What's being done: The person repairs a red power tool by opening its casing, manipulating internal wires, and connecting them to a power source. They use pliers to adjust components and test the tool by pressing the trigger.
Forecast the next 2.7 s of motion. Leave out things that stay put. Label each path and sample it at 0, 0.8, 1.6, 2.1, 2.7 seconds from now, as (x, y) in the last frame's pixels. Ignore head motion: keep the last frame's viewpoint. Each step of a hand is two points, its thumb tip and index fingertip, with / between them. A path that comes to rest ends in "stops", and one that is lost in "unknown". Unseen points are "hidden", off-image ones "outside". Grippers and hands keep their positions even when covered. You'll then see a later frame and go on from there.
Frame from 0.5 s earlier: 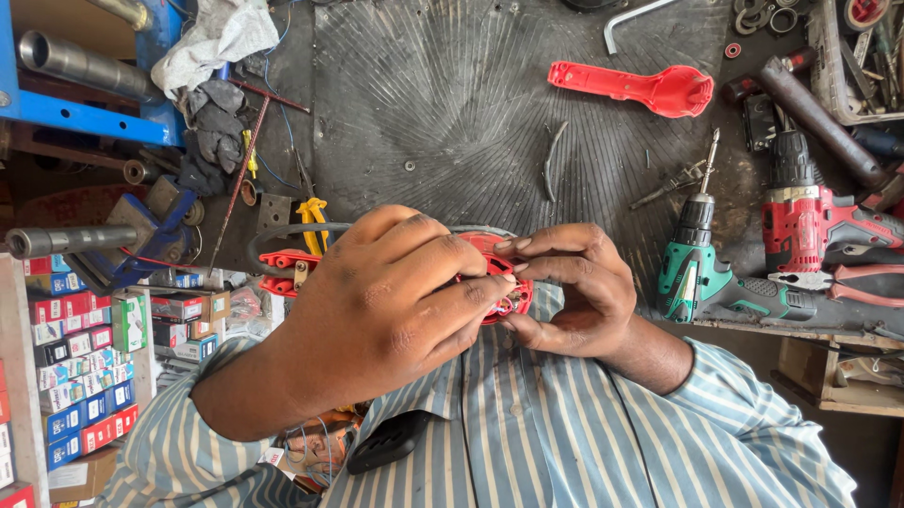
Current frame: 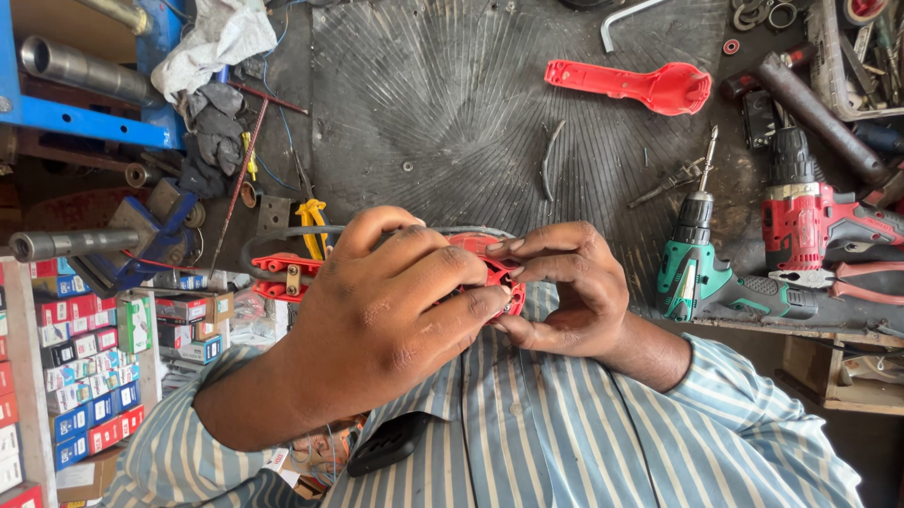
left hand: (489, 322)/(498, 300) (506, 315)/(506, 289) (504, 310)/(501, 287) (468, 326)/(490, 292) (470, 331)/(489, 297)
right hand: (490, 325)/(518, 273) (487, 322)/(517, 280) (498, 323)/(521, 283) (510, 317)/(522, 283) (504, 314)/(514, 289)

